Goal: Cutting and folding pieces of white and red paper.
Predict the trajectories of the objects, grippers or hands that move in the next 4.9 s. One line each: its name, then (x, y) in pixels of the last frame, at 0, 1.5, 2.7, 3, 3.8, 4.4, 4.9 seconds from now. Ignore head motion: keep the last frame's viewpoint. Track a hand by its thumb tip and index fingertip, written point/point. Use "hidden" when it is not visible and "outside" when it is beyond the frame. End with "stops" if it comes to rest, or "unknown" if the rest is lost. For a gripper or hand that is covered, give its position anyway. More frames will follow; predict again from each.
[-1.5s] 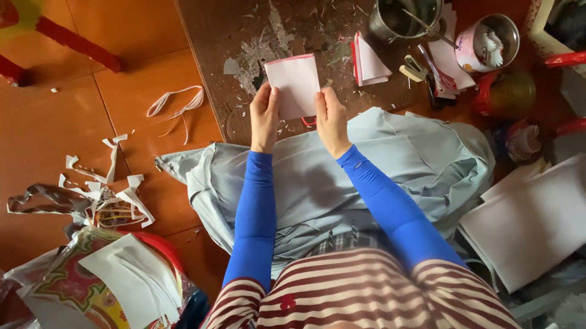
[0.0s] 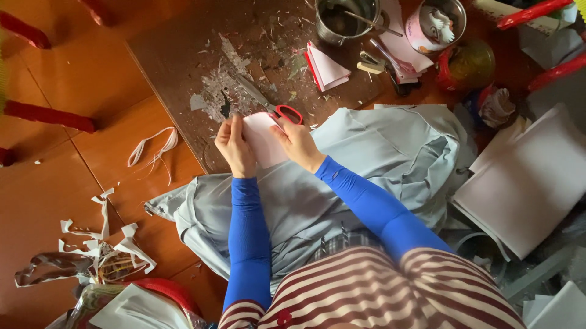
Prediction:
red-handled scissors: (273, 107) (268, 109) (290, 158) (288, 158) (284, 162) stops
folded white and red paper: (263, 139) (219, 107) (247, 114) (247, 113) (248, 114) (253, 118) (258, 121)
left hand: (236, 118)/(242, 122) (232, 122)/(230, 118) (248, 130)/(248, 125) (248, 130)/(248, 126) (246, 132)/(247, 127) (250, 137)/(250, 132) (254, 139)/(254, 134)
right hand: (273, 128)/(272, 119) (280, 130)/(275, 110) (286, 173)/(282, 162) (285, 174)/(281, 162) (279, 175)/(280, 170) (275, 170)/(274, 168) (278, 171)/(280, 172)

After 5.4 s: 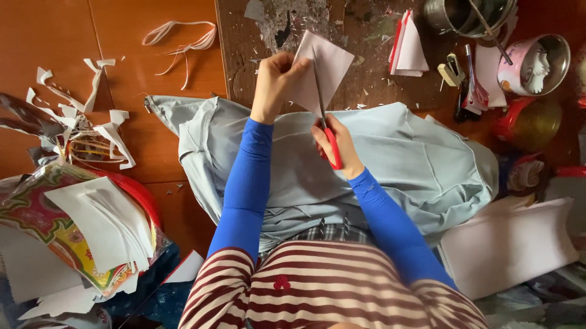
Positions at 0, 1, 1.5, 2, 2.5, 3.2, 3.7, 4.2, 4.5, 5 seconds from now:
red-handled scissors: (324, 122) (322, 118) (329, 105) (327, 104) (317, 88) (369, 62) (397, 56) stops
folded white and red paper: (320, 72) (311, 77) (323, 85) (316, 85) (315, 70) (315, 51) stops
white and red paper triangle: hidden hidden hidden hidden (302, 92) (277, 71) (314, 75) (417, 33) (422, 50) (422, 50)
left hand: (307, 61)/(303, 70) (302, 59)/(303, 64) (315, 70)/(315, 75) (311, 66)/(311, 72) (302, 63)/(303, 69) (265, 44)/(267, 45) (300, 56)/(302, 55) (292, 58)/(285, 34) (291, 64)/(281, 44) (295, 64)/(291, 54)
right hand: (312, 128)/(315, 130) (309, 131)/(319, 109) (314, 114)/(313, 113) (314, 113)/(314, 117) (304, 102)/(302, 88) (353, 74)/(368, 66) (325, 77)/(325, 72) (424, 44)/(433, 32) (365, 62)/(372, 48) (317, 93)/(310, 66)

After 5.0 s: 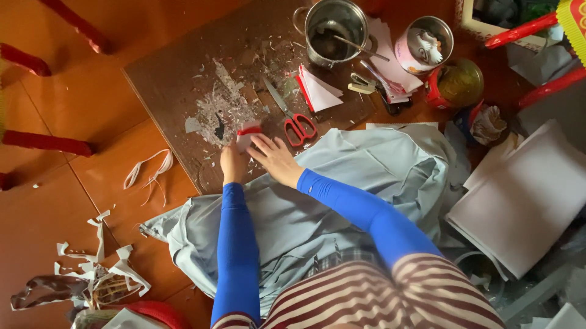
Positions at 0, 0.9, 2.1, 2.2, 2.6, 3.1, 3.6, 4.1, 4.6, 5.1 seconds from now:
folded white and red paper: (248, 134) (276, 150) (235, 143) (236, 147) (255, 147) (252, 146) (259, 146) (265, 149) (270, 154) (280, 180)
white and red paper triangle: hidden hidden (267, 145) (273, 139) (268, 153) (313, 97) stops
left hand: (246, 148)/(239, 143) (265, 139)/(272, 130) (226, 135)/(232, 127) (226, 136)/(232, 135) (256, 142)/(266, 139) (251, 150)/(244, 129) (257, 147)/(256, 137) (266, 143)/(265, 131) (264, 145)/(265, 143) (275, 162)/(276, 139)
right hand: (264, 161)/(248, 147) (279, 150)/(278, 130) (287, 147)/(287, 148) (292, 141)/(292, 143) (282, 146)/(279, 140) (324, 98)/(329, 101) (281, 139)/(283, 137) (275, 164)/(289, 162) (290, 154)/(302, 161) (285, 156)/(280, 152)

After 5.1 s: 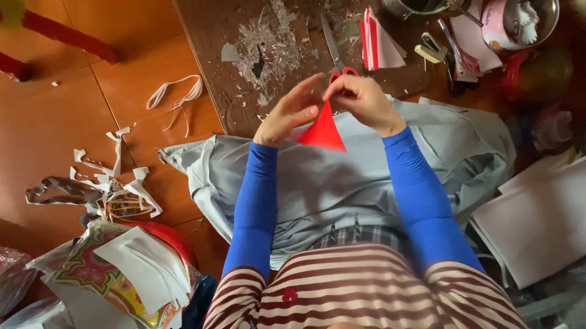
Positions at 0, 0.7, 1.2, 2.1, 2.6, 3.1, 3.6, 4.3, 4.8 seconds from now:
folded white and red paper: (322, 132) (304, 90) (309, 115) (313, 127) (314, 127) (313, 124) (314, 123) (316, 122) (329, 113)
left hand: (318, 111)/(323, 83) (297, 94)/(301, 90) (290, 108)/(302, 102) (317, 107)/(319, 106) (321, 107)/(321, 107) (318, 100)/(319, 102) (319, 98)/(320, 99) (316, 100)/(318, 100) (305, 106)/(308, 107)
right hand: (331, 105)/(326, 100) (338, 85)/(338, 82) (349, 94)/(345, 93) (338, 99)/(332, 102) (338, 102)/(331, 103) (328, 99)/(324, 87) (326, 88)/(326, 89) (326, 92)/(325, 94) (344, 85)/(343, 88)

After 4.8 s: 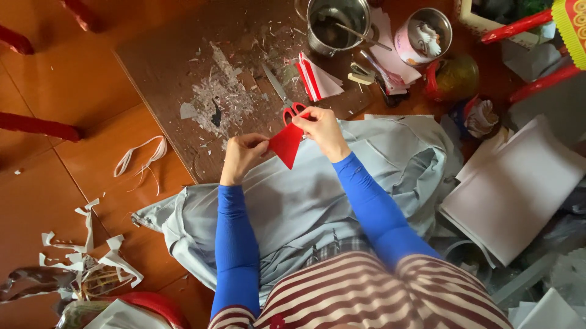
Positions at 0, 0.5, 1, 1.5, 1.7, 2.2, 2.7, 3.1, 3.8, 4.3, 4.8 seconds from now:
folded white and red paper: (287, 144) (273, 133) (269, 151) (277, 167) (279, 154) (282, 149) (282, 149) (282, 149) (283, 155) stops
left hand: (266, 142)/(268, 143) (266, 134)/(269, 127) (261, 149)/(270, 143) (285, 156)/(291, 161) (283, 150)/(289, 154) (284, 142)/(288, 148) (284, 140)/(289, 147) (283, 138)/(288, 147) (286, 139)/(289, 153) (287, 142)/(288, 156) (281, 138)/(288, 147)
right hand: (295, 119)/(295, 121) (293, 123)/(292, 124) (297, 133)/(290, 134) (293, 148)/(289, 153) (292, 141)/(279, 134) (288, 124)/(283, 123) (289, 121)/(285, 123) (290, 121)/(287, 123) (294, 121)/(293, 124) (297, 118)/(297, 123) (282, 131)/(283, 135)

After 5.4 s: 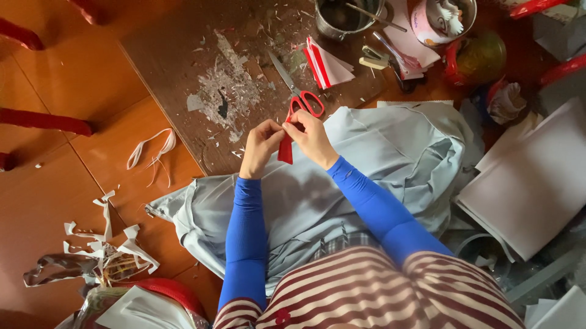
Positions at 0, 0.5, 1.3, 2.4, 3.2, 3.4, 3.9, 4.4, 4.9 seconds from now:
folded white and red paper: (287, 146) (297, 140) (304, 131) (287, 155) (286, 150) (293, 140) (297, 137) (292, 146) (278, 122)
left hand: (283, 131)/(284, 134) (290, 137)/(288, 140) (289, 140)/(289, 141) (288, 136)/(289, 140) (285, 133)/(288, 136) (285, 135)/(288, 139) (287, 136)/(288, 139) (289, 134)/(292, 134) (272, 123)/(281, 125)
right hand: (285, 125)/(291, 126) (299, 114)/(304, 120) (315, 101)/(315, 108) (292, 122)/(294, 128) (288, 124)/(289, 129) (297, 112)/(298, 118) (305, 109)/(306, 114) (298, 115)/(297, 119) (295, 128)/(289, 120)

